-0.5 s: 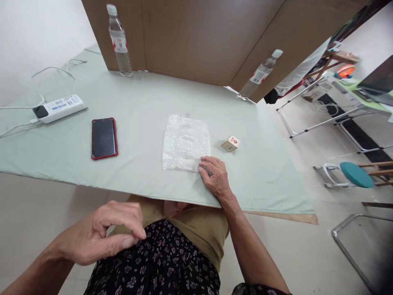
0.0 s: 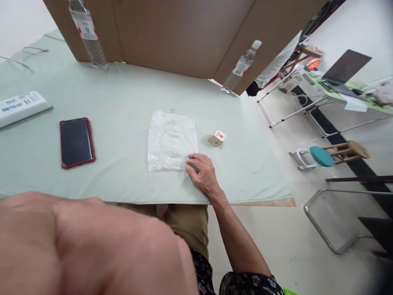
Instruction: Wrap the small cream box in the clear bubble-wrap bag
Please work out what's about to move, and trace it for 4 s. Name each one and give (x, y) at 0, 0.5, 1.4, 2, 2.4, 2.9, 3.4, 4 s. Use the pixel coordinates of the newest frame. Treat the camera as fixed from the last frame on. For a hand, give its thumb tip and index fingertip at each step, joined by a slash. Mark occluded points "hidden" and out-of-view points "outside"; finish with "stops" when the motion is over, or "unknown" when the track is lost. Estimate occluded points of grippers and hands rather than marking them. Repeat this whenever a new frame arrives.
small cream box with red logo: (217, 138) (217, 138) (176, 141) stops
clear bubble-wrap bag: (173, 143) (173, 143) (173, 143) (173, 143) (173, 143) (175, 141) (174, 133) (174, 132)
right hand: (188, 166)/(185, 163) (193, 164)/(190, 162) (180, 147)/(180, 136) (178, 150)/(177, 137) (177, 149)/(178, 135) (189, 142)/(189, 139) (179, 151)/(182, 144) (183, 145)/(186, 148)

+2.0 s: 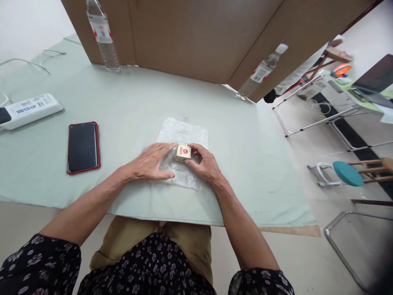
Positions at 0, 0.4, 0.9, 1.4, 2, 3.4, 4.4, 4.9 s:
clear bubble-wrap bag: (182, 152) (182, 152) (183, 151) (183, 144) (184, 143) (183, 143) (183, 143) (182, 146)
left hand: (171, 175)/(179, 147) (165, 182)/(170, 170) (165, 166)/(167, 168) (168, 158)/(170, 160) (167, 155)/(168, 156) (173, 157)/(171, 156) (176, 156)/(172, 157) (176, 157)/(171, 159)
right hand: (186, 160)/(186, 147) (185, 160)/(187, 144) (199, 154)/(200, 151) (188, 165)/(191, 157) (193, 157)/(195, 161) (190, 157)/(191, 158) (190, 154)/(192, 156) (189, 157)/(191, 160)

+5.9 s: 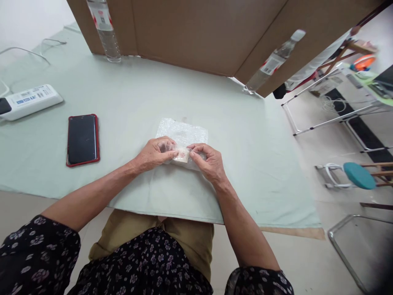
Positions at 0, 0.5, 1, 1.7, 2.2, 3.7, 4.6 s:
small cream box with red logo: (182, 155) (181, 155) (181, 155) (182, 156) (167, 153) hidden hidden
left hand: (179, 153)/(170, 155) (178, 153)/(175, 145) (178, 152)/(175, 146) (178, 153)/(176, 146) (159, 151)/(163, 143) (172, 150)/(167, 148) (177, 155)/(182, 154)
right hand: (191, 153)/(192, 156) (191, 153)/(190, 153) (194, 152)/(194, 149) (200, 151)/(195, 150) (175, 162)/(173, 155) (174, 161)/(172, 153) (187, 161)/(184, 163)

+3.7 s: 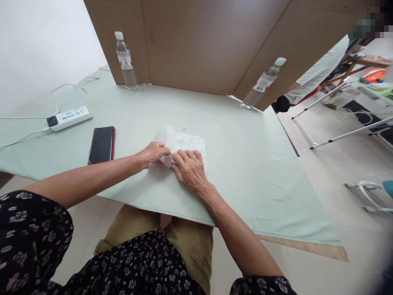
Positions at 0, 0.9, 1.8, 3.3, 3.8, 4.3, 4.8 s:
clear bubble-wrap bag: (182, 148) (186, 148) (190, 152) (187, 152) (183, 148) stops
left hand: (172, 154)/(167, 152) (176, 158)/(180, 158) (176, 162)/(185, 157) (181, 160)/(185, 158) (181, 161)/(185, 158) (179, 163)/(184, 147) (175, 163)/(183, 150)
right hand: (173, 164)/(172, 158) (184, 163)/(181, 165) (195, 160)/(210, 151) (189, 157)/(199, 146) (185, 152)/(192, 140) (184, 157)/(182, 145) (184, 164)/(179, 147)

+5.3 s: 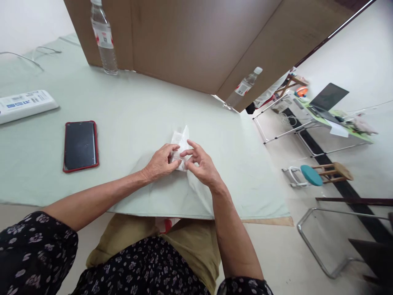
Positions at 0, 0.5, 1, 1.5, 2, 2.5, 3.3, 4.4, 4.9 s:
small cream box with red logo: hidden hidden hidden hidden (178, 165) (178, 160) (180, 161) (178, 163) (174, 157)
clear bubble-wrap bag: (180, 148) (180, 149) (181, 149) (182, 151) (179, 165) (180, 157) (180, 159) (178, 160) (174, 156)
left hand: (179, 160)/(180, 150) (177, 162)/(184, 148) (177, 161)/(183, 155) (176, 160)/(175, 146) (174, 164)/(176, 157) (179, 164)/(180, 153) (182, 163)/(182, 156) (180, 164)/(178, 159) (175, 152)/(174, 153)
right hand: (187, 161)/(186, 141) (182, 146)/(188, 140) (182, 145)/(185, 147) (182, 152)/(179, 152) (180, 170)/(178, 158) (182, 156)/(178, 156) (180, 165)/(180, 157) (180, 146)/(180, 149) (177, 147)/(174, 149)

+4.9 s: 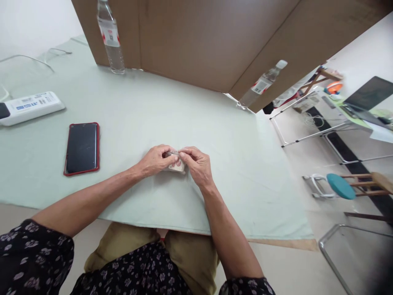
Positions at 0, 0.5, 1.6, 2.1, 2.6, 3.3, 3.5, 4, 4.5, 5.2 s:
left hand: (178, 158)/(178, 158) (174, 154)/(176, 151) (172, 152)/(175, 146) (170, 157)/(178, 157) (171, 158)/(177, 158) (166, 151)/(172, 153) (167, 152)/(172, 153) (172, 164)/(176, 138) (171, 166)/(179, 143) (170, 167)/(181, 144)
right hand: (180, 153)/(177, 154) (180, 153)/(175, 152) (176, 161)/(175, 159) (176, 161)/(178, 152) (176, 161)/(175, 157) (180, 162)/(178, 154) (182, 160)/(180, 153) (178, 166)/(184, 144) (177, 167)/(181, 149) (181, 162)/(177, 162)

